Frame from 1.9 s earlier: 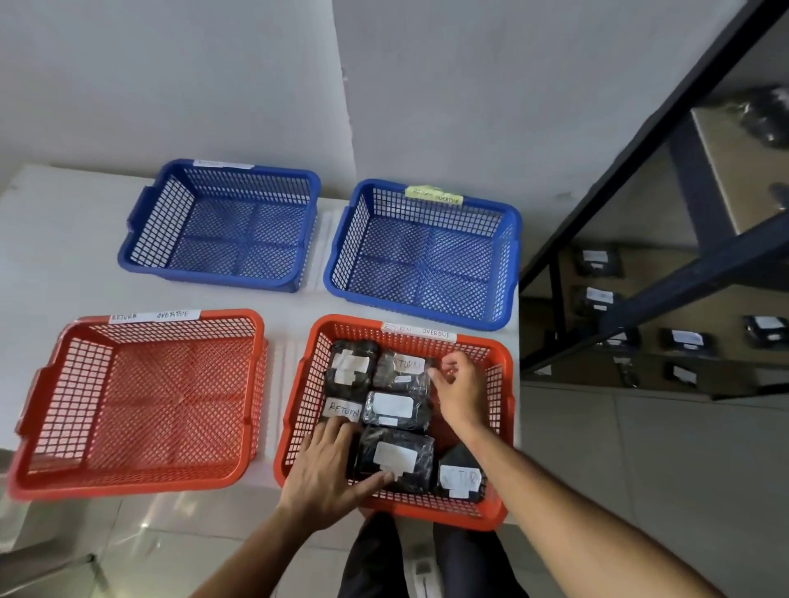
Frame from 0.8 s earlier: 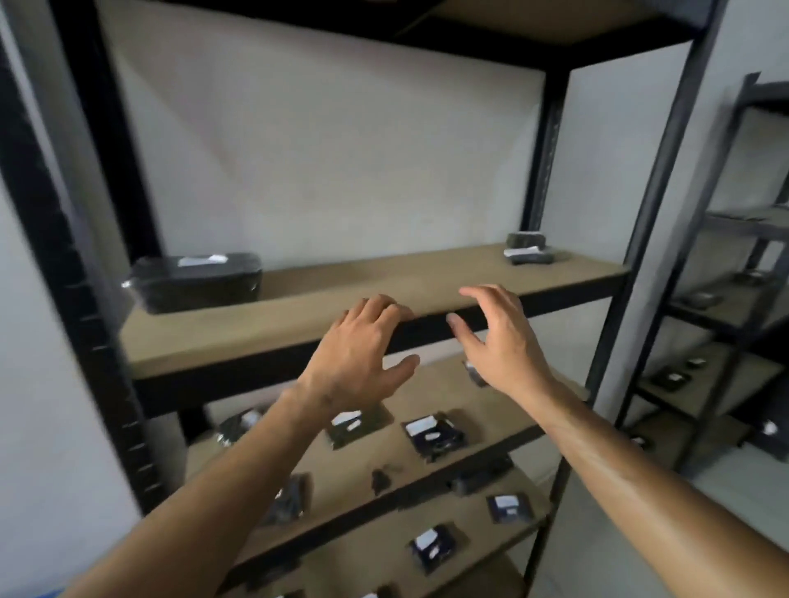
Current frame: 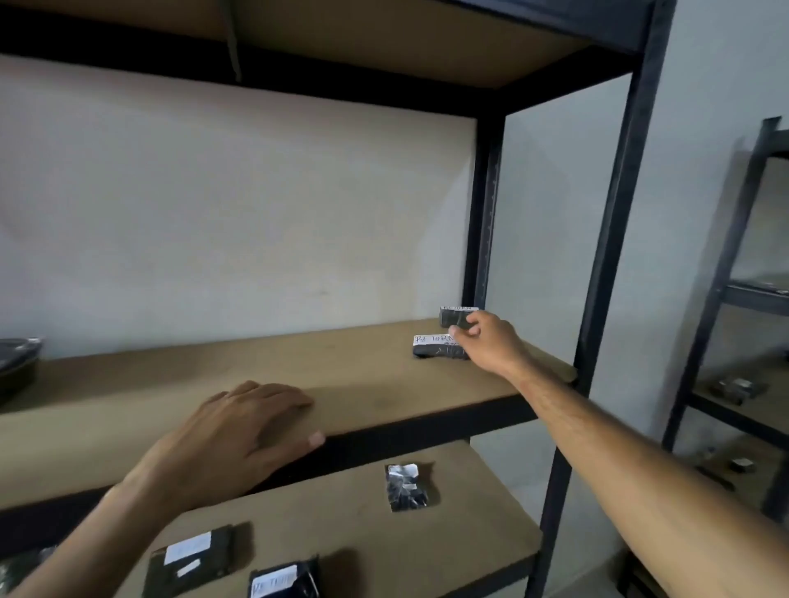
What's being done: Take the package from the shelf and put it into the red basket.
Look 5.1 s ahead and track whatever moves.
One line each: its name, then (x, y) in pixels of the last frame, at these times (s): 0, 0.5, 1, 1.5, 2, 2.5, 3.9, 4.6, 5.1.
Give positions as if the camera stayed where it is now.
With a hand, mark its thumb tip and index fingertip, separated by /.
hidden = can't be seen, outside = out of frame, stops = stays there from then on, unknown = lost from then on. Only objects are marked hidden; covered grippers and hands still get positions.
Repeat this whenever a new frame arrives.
small black package with RETURN label: (440, 346) (440, 333) (440, 331) (106, 572) hidden hidden hidden hidden hidden
left hand: (317, 433)/(313, 397) (320, 431)/(290, 401) (319, 432)/(289, 399) outside unknown
right hand: (451, 328)/(467, 322) (446, 334)/(447, 325) (455, 323)/(445, 320) (129, 557)/(119, 545) unknown

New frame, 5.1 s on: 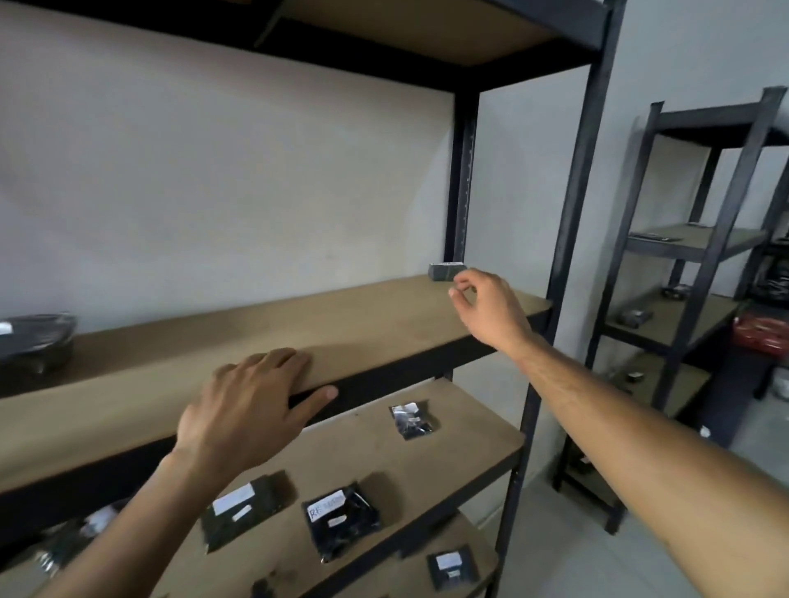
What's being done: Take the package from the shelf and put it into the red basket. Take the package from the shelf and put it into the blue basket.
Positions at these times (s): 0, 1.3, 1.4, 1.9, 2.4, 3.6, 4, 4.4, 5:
small black box package with RETURN label: (446, 271) (415, 280) (398, 295) outside outside outside outside stops
left hand: (331, 385)/(309, 360) (360, 368)/(327, 368) (352, 403)/(326, 388) outside unknown
right hand: (451, 290)/(454, 283) (432, 276)/(417, 271) (420, 291)/(401, 285) outside unknown

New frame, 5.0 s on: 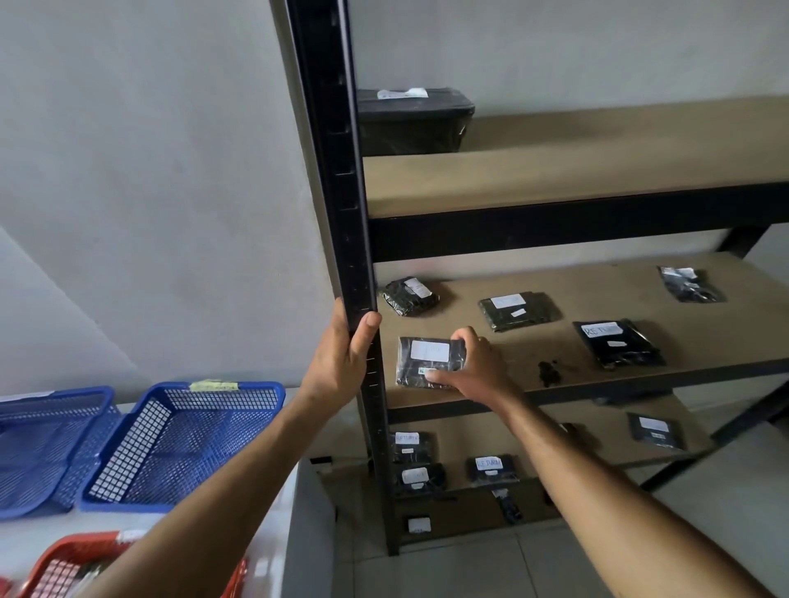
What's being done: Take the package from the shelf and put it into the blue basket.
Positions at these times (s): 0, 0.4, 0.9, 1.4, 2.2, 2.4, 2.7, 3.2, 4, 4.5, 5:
flat gray plastic-wrapped package: (429, 361) (439, 363) (352, 492) (158, 471) (153, 486) (153, 487) (160, 481) stops
small chunky black wrapped package: (409, 295) (409, 295) (409, 295) (409, 295) (409, 295) (409, 295) (409, 295) (409, 295) (409, 295) (415, 298) (453, 375)
left hand: (376, 313)/(376, 316) (376, 320)/(374, 325) (244, 478)/(250, 470) (82, 512)/(91, 478) (93, 515)/(102, 487) (93, 512)/(101, 493) (91, 513)/(100, 489) (199, 455)/(206, 421) (393, 328)/(373, 343) (392, 324)/(373, 334) (371, 400)/(362, 369)
right hand: (426, 378)/(452, 349) (449, 375)/(457, 344) (375, 493)/(370, 456) (177, 472)/(174, 446) (154, 485)/(172, 463) (155, 488)/(175, 461) (170, 465)/(183, 450) (264, 434)/(262, 428) (417, 303)/(439, 289) (406, 311)/(428, 287) (459, 388)/(469, 354)

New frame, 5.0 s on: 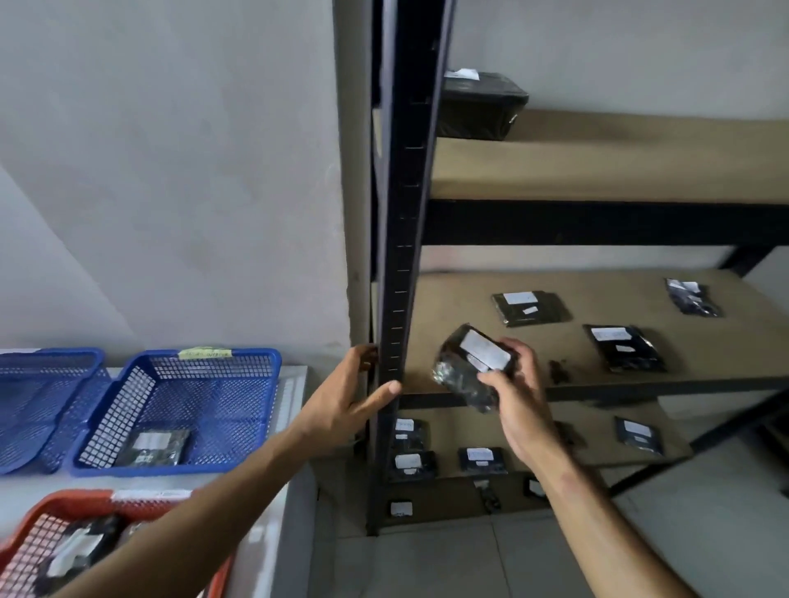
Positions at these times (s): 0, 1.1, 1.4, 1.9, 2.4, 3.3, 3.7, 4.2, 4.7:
small chunky black wrapped package: (475, 365) (172, 398) stops
flat olive-black package with white labels: (528, 307) hidden hidden hidden hidden (533, 306) (526, 307) (529, 359) (275, 459)
left hand: (398, 383)/(386, 351) (106, 458)/(89, 409) (105, 456)/(80, 404) (114, 454)/(88, 400) (255, 407)/(257, 350) (418, 285)/(399, 322) (419, 288)/(401, 321) (412, 308)/(401, 329) (244, 413)/(239, 419)
right hand: (480, 378)/(494, 346) (169, 395)/(182, 379) (173, 388)/(189, 379) (177, 386)/(195, 378) (285, 381)/(295, 371) (541, 311)/(562, 305) (507, 314)/(546, 304) (547, 361)/(552, 348) (295, 452)/(305, 436)

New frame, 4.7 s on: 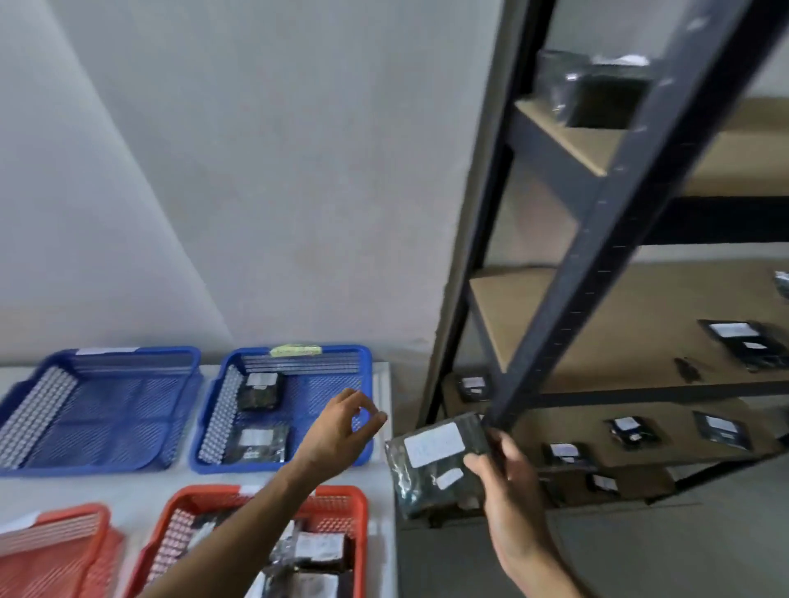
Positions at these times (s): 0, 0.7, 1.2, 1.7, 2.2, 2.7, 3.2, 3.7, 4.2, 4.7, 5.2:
flat olive-black package with white labels: (441, 464) (333, 391) (331, 388) (336, 383) stops
glossy black pouch with RETURN label: (746, 344) (746, 344) (746, 344) (746, 344) (746, 344) (746, 344) (750, 344) (768, 370) (486, 505) (333, 418) (333, 423)
left hand: (383, 415)/(374, 420) (243, 455)/(233, 416) (241, 454)/(236, 425) (240, 454)/(234, 423) (347, 452)/(351, 417) (691, 445)/(682, 413) (647, 394)/(603, 351) (646, 403)/(613, 354) (417, 486)/(413, 475) (262, 470)/(263, 446) (268, 469)/(269, 440)
right hand: (463, 456)/(464, 440) (340, 395)/(354, 374) (310, 410)/(312, 386) (323, 403)/(321, 378) (395, 431)/(394, 413) (746, 406)/(743, 398) (745, 348)/(769, 345) (773, 373)/(780, 363) (511, 511)/(495, 473) (344, 416)/(339, 391) (336, 439)/(339, 407)

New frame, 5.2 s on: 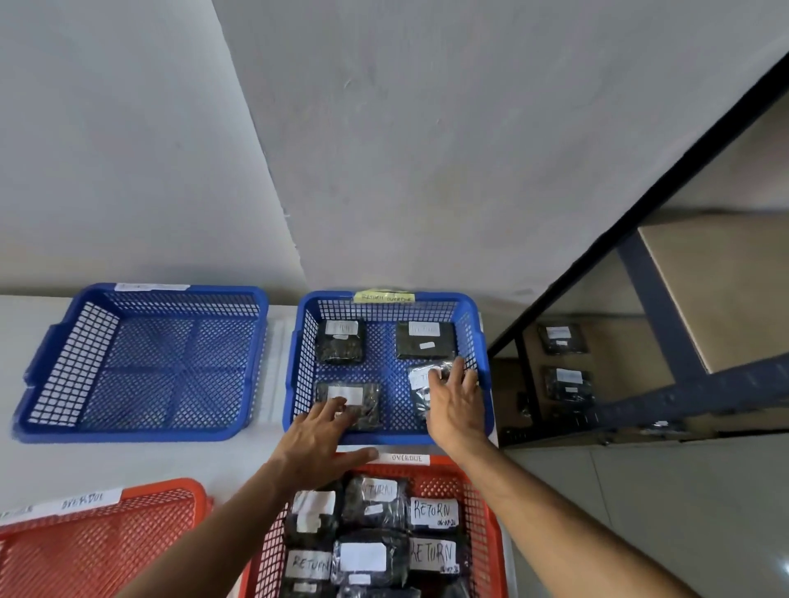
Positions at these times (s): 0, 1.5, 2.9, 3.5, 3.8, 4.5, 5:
small shiny crinkled package: outside outside outside outside outside (420, 370) (383, 341)
left hand: (376, 451)/(360, 406) (690, 514)/(664, 457) outside outside (762, 501)/(745, 495) (367, 420)/(361, 396) (351, 378)/(359, 341)
right hand: (436, 408)/(436, 370) (705, 464)/(701, 446) outside outside outside (424, 385)/(436, 364) (386, 350)/(401, 336)

